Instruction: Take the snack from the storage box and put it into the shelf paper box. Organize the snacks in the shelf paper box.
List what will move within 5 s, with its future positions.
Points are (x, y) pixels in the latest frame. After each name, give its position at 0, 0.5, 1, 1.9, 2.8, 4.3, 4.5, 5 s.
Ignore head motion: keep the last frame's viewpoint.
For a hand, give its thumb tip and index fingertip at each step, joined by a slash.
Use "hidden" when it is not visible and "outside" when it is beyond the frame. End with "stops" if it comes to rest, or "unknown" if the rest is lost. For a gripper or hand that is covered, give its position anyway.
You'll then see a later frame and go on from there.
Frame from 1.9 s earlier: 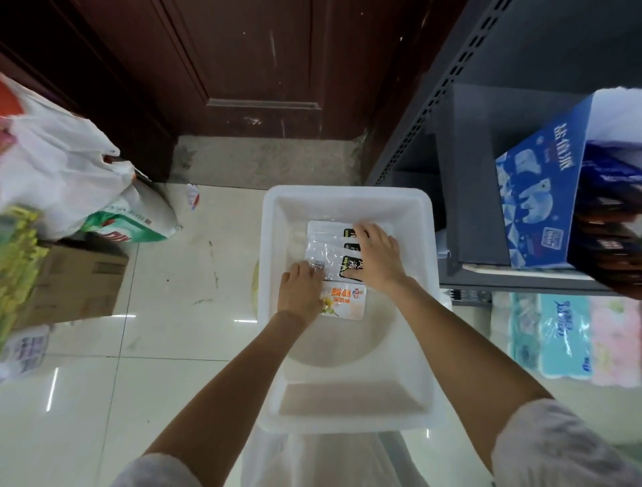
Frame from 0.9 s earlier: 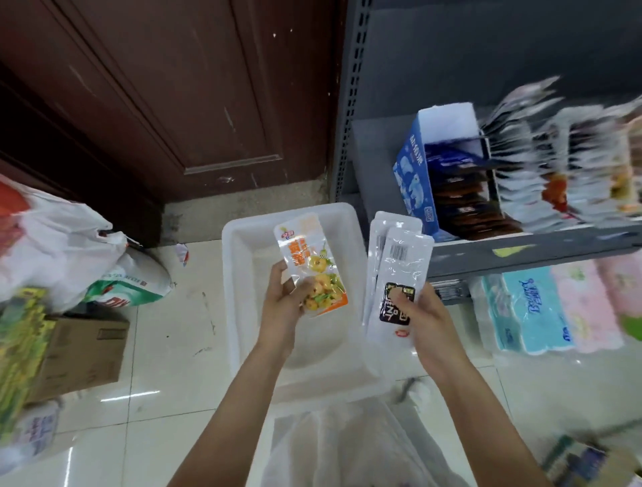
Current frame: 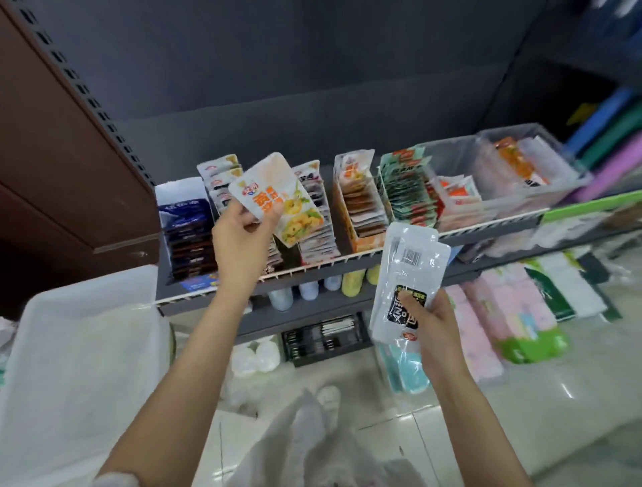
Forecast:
orange and white snack packet: (278, 199) (360, 144) (365, 148) hidden hidden hidden hidden hidden
white seaweed packet with black label: (411, 288) (438, 203) (425, 190) (385, 159) (245, 134) hidden hidden hidden
white seaweed packet with black label: (390, 269) (421, 185) (407, 172) (358, 142) (138, 185) (186, 175) (197, 166) (238, 91)
white seaweed packet with black label: hidden hidden hidden hidden hidden (147, 168) (164, 161) (169, 171)
left hand: (278, 203)/(267, 193) (359, 144)/(348, 136) (360, 155)/(363, 136) (372, 149)/(375, 148) (134, 181)/(142, 169) (175, 166)/(166, 157) (163, 159)/(172, 151) (150, 157)/(152, 152)
right hand: (399, 294)/(406, 279) (428, 206)/(432, 196) (415, 194)/(424, 175) (378, 164)/(374, 155) (265, 144)/(263, 141) (223, 212)/(179, 165) (225, 169)/(190, 149) (258, 87)/(251, 70)

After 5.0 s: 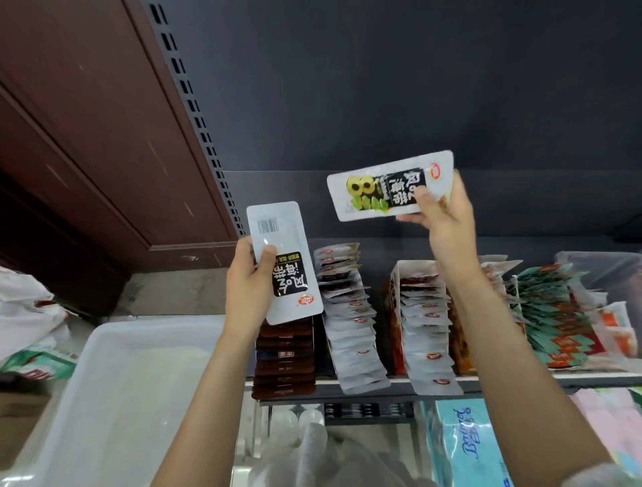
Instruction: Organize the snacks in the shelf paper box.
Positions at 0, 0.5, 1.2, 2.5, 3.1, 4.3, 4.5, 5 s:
white seaweed packet with black label: (391, 187) (349, 234) hidden hidden hidden hidden hidden hidden
white seaweed packet with black label: (284, 262) (311, 281) (304, 261) (332, 252) hidden hidden hidden hidden
bunch of green snack packets: (550, 315) (550, 315) (550, 315) (550, 315) (550, 316) (517, 308) (513, 308) (505, 310)
left hand: (267, 243)/(270, 236) (296, 260)/(299, 257) (285, 249)/(282, 244) (324, 257)/(322, 244) (571, 326)/(572, 300) (578, 289)/(572, 254) (559, 302)/(566, 285) (537, 292)/(535, 283)
right hand: (417, 187)/(419, 170) (356, 224)/(346, 218) (348, 252)/(334, 203) (353, 237)/(340, 216) (630, 348)/(621, 328) (579, 275)/(561, 248) (571, 265)/(549, 250) (555, 278)/(539, 263)

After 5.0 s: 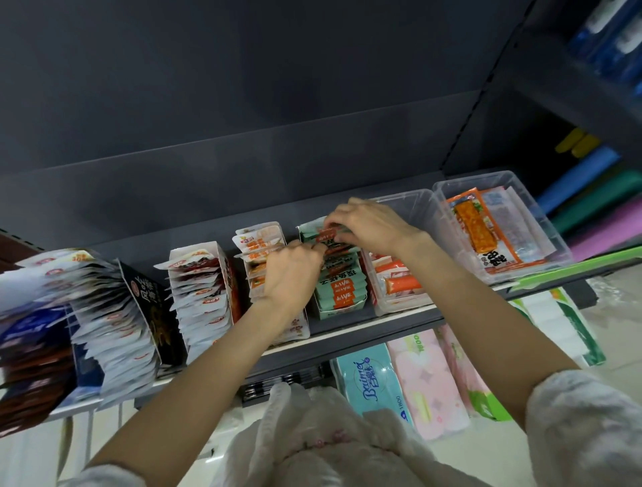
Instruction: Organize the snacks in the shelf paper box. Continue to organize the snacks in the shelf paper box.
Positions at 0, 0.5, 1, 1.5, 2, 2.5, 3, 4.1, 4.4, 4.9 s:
bunch of green snack packets: (337, 269) (337, 283) (336, 281) (337, 280) (334, 280) (331, 276) (329, 276) (325, 263) (324, 262) (322, 258)
left hand: (314, 254)/(317, 244) (316, 243)/(317, 239) (317, 296)/(326, 273) (346, 310)/(341, 278) (327, 277)/(324, 261) (314, 280)/(319, 279) (308, 289)/(319, 284) (300, 317)/(320, 307) (297, 302)/(320, 295) (303, 312)/(311, 308)
right hand: (332, 235)/(322, 221) (328, 244)/(320, 224) (334, 249)/(328, 230) (338, 257)/(329, 229) (334, 270)/(327, 227) (335, 264)/(328, 228) (338, 297)/(328, 226) (337, 269)/(327, 221) (335, 264)/(326, 217) (334, 264)/(325, 219)

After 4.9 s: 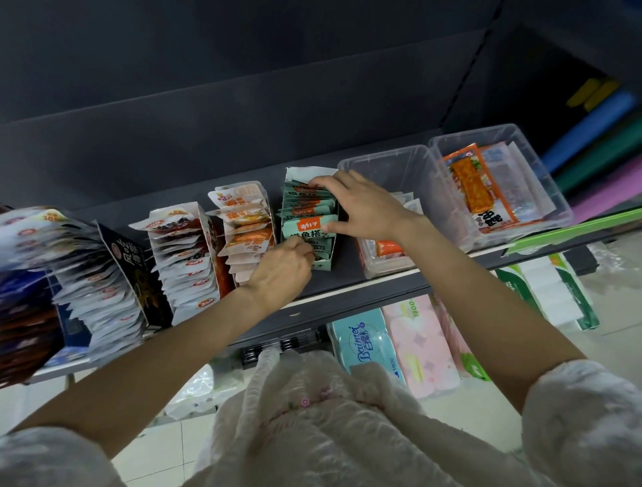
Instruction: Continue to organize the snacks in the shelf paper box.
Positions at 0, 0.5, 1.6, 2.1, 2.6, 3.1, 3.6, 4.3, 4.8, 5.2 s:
bunch of green snack packets: (309, 219) (309, 222) (306, 203) (315, 213) (315, 213) (312, 216) (315, 216) (310, 215) (312, 219) (314, 210)
left hand: (290, 274)/(298, 271) (282, 246)/(306, 240) (283, 223)/(273, 193) (313, 257)/(311, 216) (319, 249)/(292, 226) (309, 236)/(282, 211) (317, 269)/(295, 229) (313, 248)/(281, 215) (305, 231)/(278, 201) (300, 206)/(276, 184)
right hand: (321, 225)/(311, 177) (323, 210)/(312, 175) (322, 226)/(341, 203) (328, 253)/(358, 204) (326, 240)/(334, 224) (319, 247)/(333, 197) (325, 256)/(341, 198) (318, 251)/(343, 194) (323, 234)/(324, 184) (317, 197)/(306, 151)

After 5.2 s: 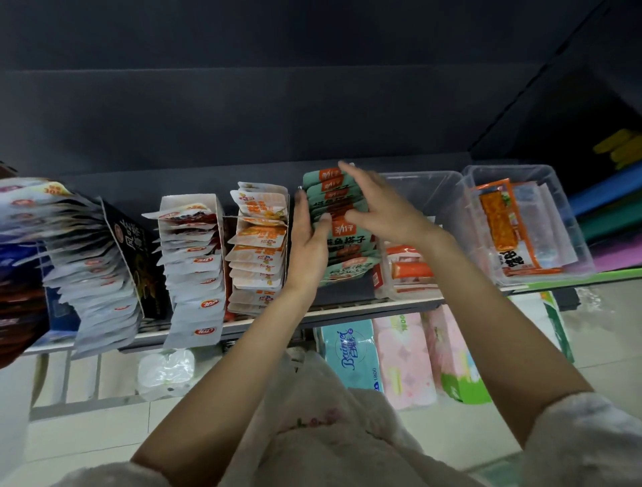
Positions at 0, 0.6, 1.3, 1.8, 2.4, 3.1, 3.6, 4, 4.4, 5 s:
left hand: (326, 217)/(302, 188) (327, 224)/(308, 186) (328, 214)/(301, 188) (320, 246)/(304, 220) (329, 247)/(302, 228) (350, 264)/(309, 226) (348, 268)/(293, 224) (345, 270)/(303, 225) (313, 269)/(291, 226) (332, 279)/(306, 230)
right hand: (344, 210)/(340, 159) (334, 213)/(321, 188) (360, 189)/(351, 157) (355, 211)/(363, 197) (374, 237)/(377, 214) (356, 264)/(367, 209) (355, 263)/(360, 207) (360, 266)/(370, 221) (356, 287)/(367, 246) (337, 283)/(354, 239)

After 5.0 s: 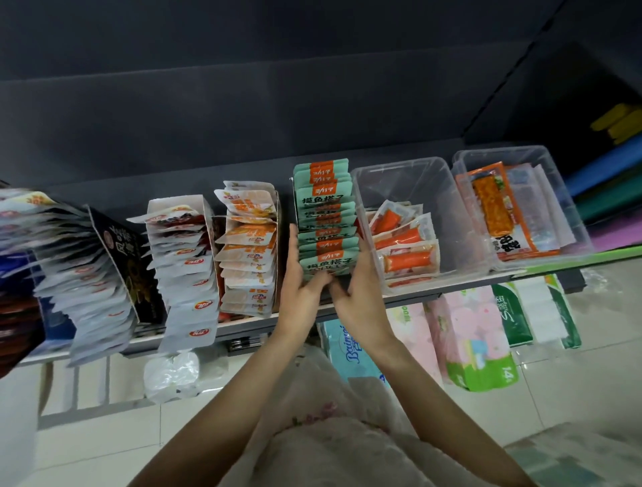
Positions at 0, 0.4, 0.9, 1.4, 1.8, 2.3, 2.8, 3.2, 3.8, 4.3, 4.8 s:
orange and white snack packet: hidden hidden hidden hidden hidden hidden hidden (235, 199) (239, 218) (242, 208) (241, 223)
bunch of green snack packets: (326, 218) (327, 226) (327, 229) (325, 226) (328, 226) (331, 229) (328, 246) stops
left hand: (325, 275)/(296, 226) (324, 282)/(292, 238) (310, 279)/(296, 249) (326, 254)/(294, 230) (323, 238)/(292, 213) (314, 206)/(290, 184) (250, 270)/(257, 247) (231, 263)/(223, 231) (228, 213)/(226, 204) (233, 272)/(233, 242) (231, 223)/(227, 211)
right hand: (330, 278)/(345, 233) (341, 304)/(361, 235) (363, 275)/(361, 241) (362, 251)/(357, 208) (360, 234)/(355, 195) (341, 203)/(338, 163) (354, 219)/(336, 199) (242, 217)/(230, 158) (248, 219)/(234, 192) (250, 197)/(242, 177) (235, 224)/(237, 187)

